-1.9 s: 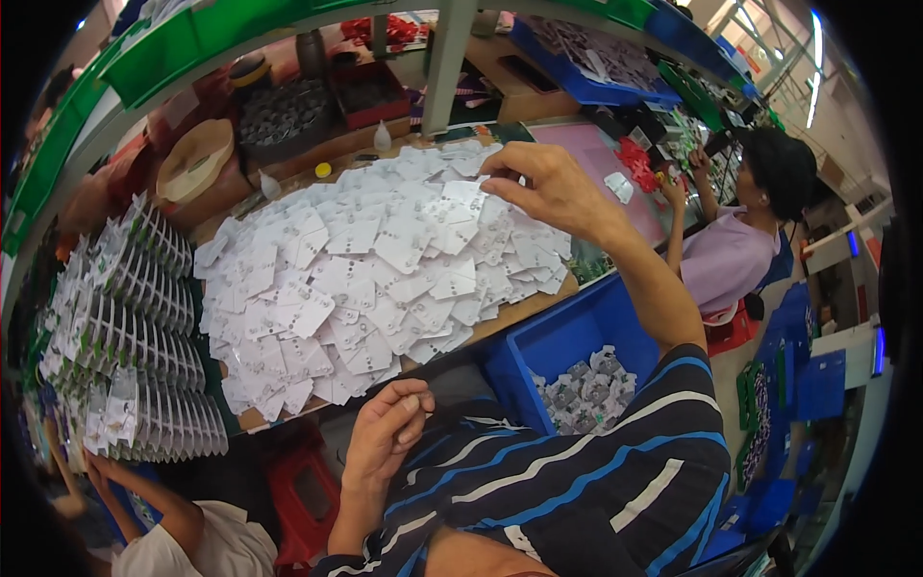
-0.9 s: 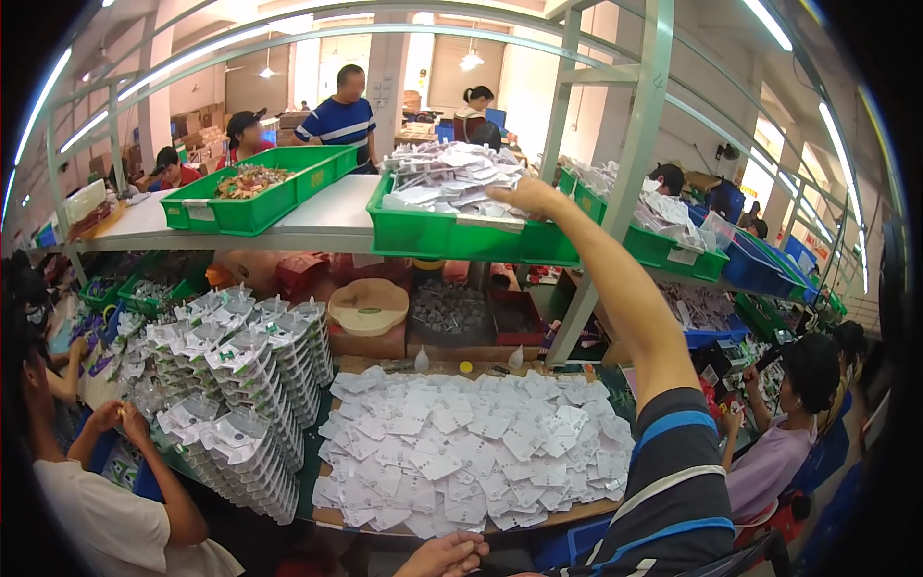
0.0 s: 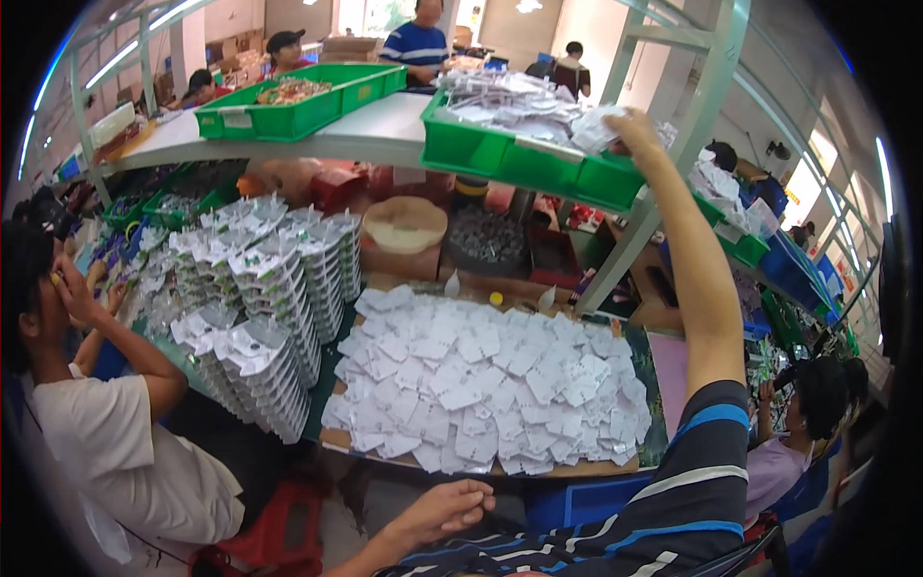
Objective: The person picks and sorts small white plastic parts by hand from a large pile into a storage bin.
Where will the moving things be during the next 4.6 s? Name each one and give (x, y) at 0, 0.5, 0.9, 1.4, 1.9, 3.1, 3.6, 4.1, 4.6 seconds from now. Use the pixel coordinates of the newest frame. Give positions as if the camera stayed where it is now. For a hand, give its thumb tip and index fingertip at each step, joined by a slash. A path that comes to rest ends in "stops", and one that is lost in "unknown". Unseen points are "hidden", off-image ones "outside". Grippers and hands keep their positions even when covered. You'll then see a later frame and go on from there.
bunch of flat white plastic plates: (597, 130) (560, 324) (529, 372) (516, 374) (527, 396) (585, 377) (573, 363) (605, 352) hidden
left hand: (478, 495)/(490, 494) (486, 500)/(496, 499) (497, 480)/(509, 478) (481, 432)/(497, 431) (483, 412)/(490, 403) (469, 386)/(468, 373) (507, 439)/(512, 445) (510, 488)/(520, 489) (519, 496)/(529, 499)
right hand: (604, 116)/(607, 117) (568, 307)/(562, 287) (532, 354)/(528, 356) (515, 357)/(511, 359) (518, 370)/(520, 390) (586, 358)/(578, 366) (570, 346)/(564, 353) (599, 336)/(594, 341) (581, 340)/(581, 335)

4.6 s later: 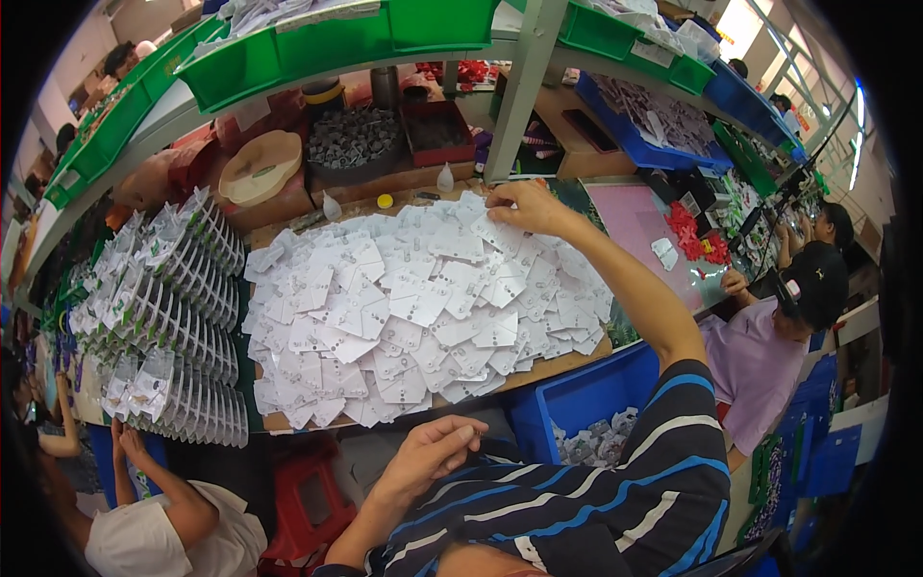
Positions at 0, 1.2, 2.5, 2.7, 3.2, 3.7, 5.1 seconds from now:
left hand: (469, 431)/(483, 428) (413, 388)/(427, 395) (421, 449)/(430, 434) (417, 445)/(423, 431) (408, 443)/(418, 417) (399, 431)/(400, 397) (419, 378)/(428, 375)
right hand: (493, 216)/(494, 209) (441, 394)/(429, 379) (399, 199)/(400, 194) (387, 197)/(391, 192) (380, 294)/(374, 286) (378, 298)/(371, 288) (436, 363)/(426, 354)

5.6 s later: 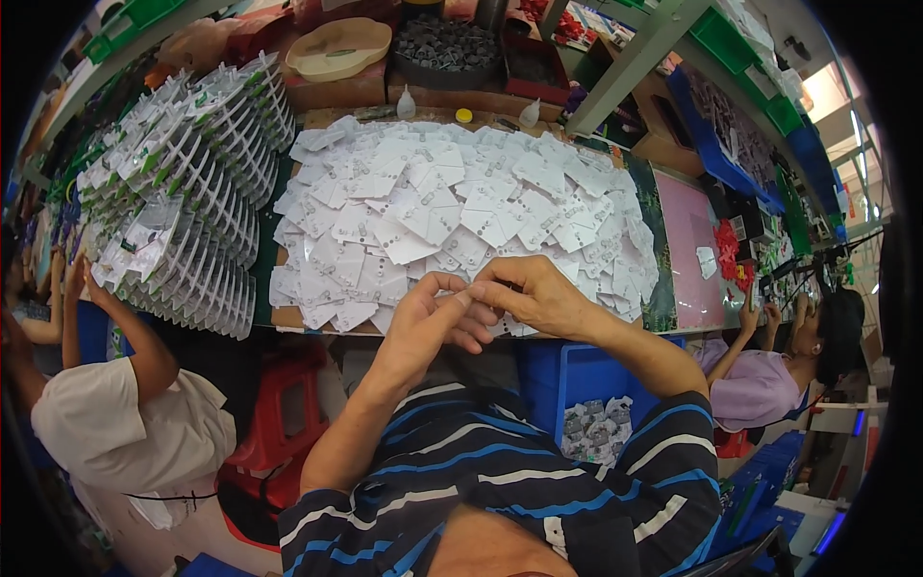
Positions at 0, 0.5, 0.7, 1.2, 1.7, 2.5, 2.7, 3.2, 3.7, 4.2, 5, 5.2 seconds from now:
left hand: (466, 293)/(473, 293) (456, 284)/(464, 289) (467, 317)/(472, 315) (454, 346)/(465, 344) unknown
right hand: (477, 292)/(480, 296) (504, 276)/(498, 260) (520, 197)/(518, 183) (476, 115)/(474, 112) (477, 115)/(476, 115) (520, 200)/(518, 190) (516, 205)/(514, 195) (512, 224)/(510, 206) (474, 302)/(477, 284) (481, 280)/(476, 264) (490, 106)/(490, 103) (481, 109)/(480, 106)

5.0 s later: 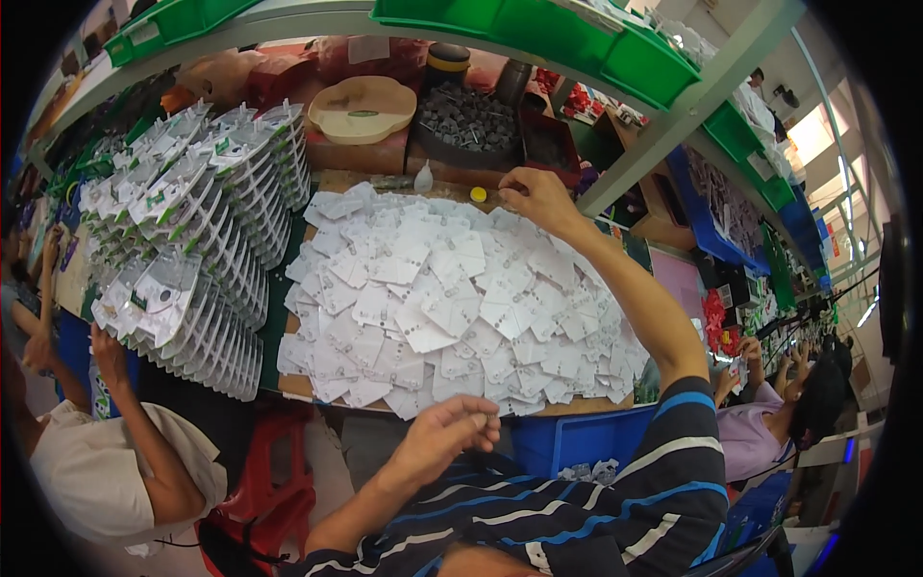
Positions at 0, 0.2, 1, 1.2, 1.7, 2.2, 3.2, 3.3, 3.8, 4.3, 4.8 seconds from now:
left hand: (480, 420)/(494, 411) (480, 437)/(493, 427) (468, 442)/(479, 431) (471, 449)/(479, 435) (491, 457)/(498, 445) (482, 433)/(485, 419) (495, 379)/(490, 360) (495, 378)/(491, 360) (505, 380)/(502, 377) (503, 381)/(496, 375) (502, 395)/(494, 389)
right hand: (506, 191)/(507, 186) (493, 188)/(492, 184) (486, 191)/(493, 190) (505, 194)/(509, 193) (567, 267)/(567, 259) (565, 266)/(564, 256) (516, 367)/(507, 373) (518, 367)/(509, 370) (521, 374)/(519, 361) (527, 379)/(523, 361) (508, 389)/(505, 373)

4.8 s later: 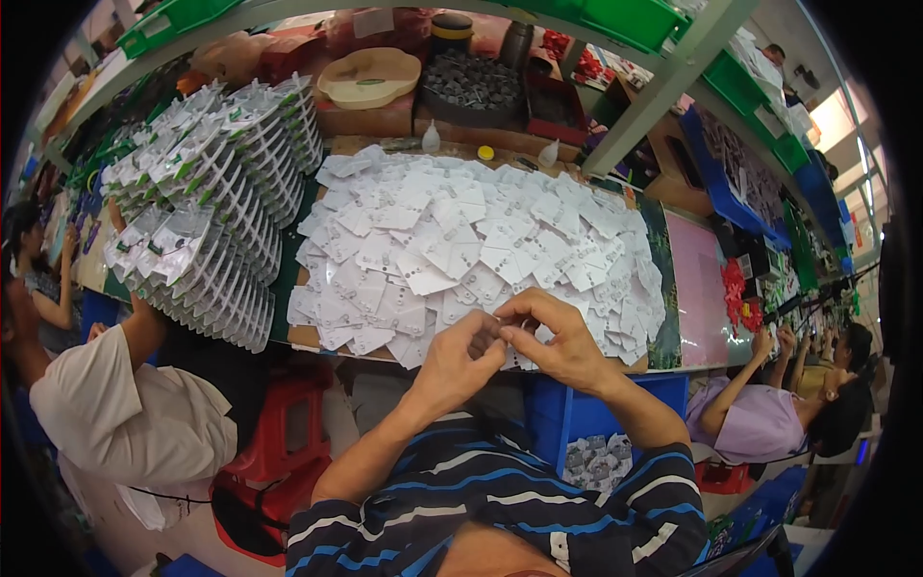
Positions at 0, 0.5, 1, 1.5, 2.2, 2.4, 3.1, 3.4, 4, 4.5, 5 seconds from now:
left hand: (504, 342)/(497, 337) (493, 342)/(494, 339) (480, 378)/(486, 375) (464, 376)/(472, 372) (470, 392)/(477, 387) (472, 400)/(480, 391) (500, 410)/(508, 404) (499, 407)/(506, 399) (491, 412)/(500, 400) (477, 404)/(487, 396) (459, 373)/(471, 366)
right hand: (509, 334)/(505, 318) (511, 331)/(508, 315) (510, 143)/(516, 145) (496, 153)/(496, 152) (506, 147)/(510, 146) (552, 161)/(553, 157) (602, 220)/(599, 214) (600, 219)/(594, 212) (645, 201)/(647, 194) (651, 96)/(653, 79) outside

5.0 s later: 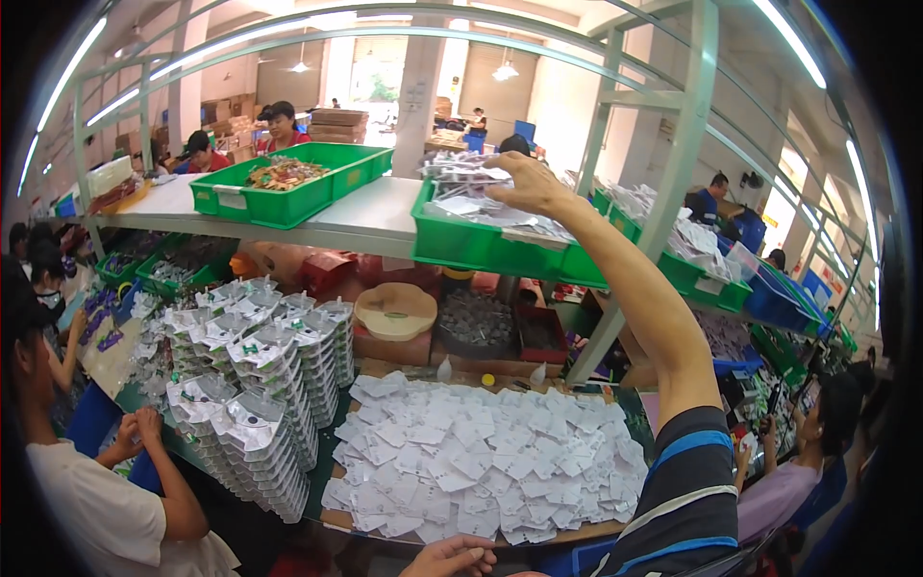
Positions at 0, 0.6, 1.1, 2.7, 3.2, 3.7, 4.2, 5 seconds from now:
bunch of flat white plastic plates: hidden hidden (468, 176) (561, 454) (553, 447) (561, 447) (569, 450) (589, 421)
left hand: (479, 547)/(487, 542) (461, 541)/(470, 537) (461, 548)/(471, 541) (500, 527)/(508, 525) (493, 549)/(500, 552) outside (451, 565)/(460, 567) (407, 553)/(417, 552)
right hand: (494, 190)/(489, 161) (438, 173)/(432, 150) (484, 177)/(475, 164) (572, 445)/(570, 434) (567, 437)/(560, 436) (572, 436)/(565, 445) (579, 442)/(573, 457) (599, 439)/(605, 432)

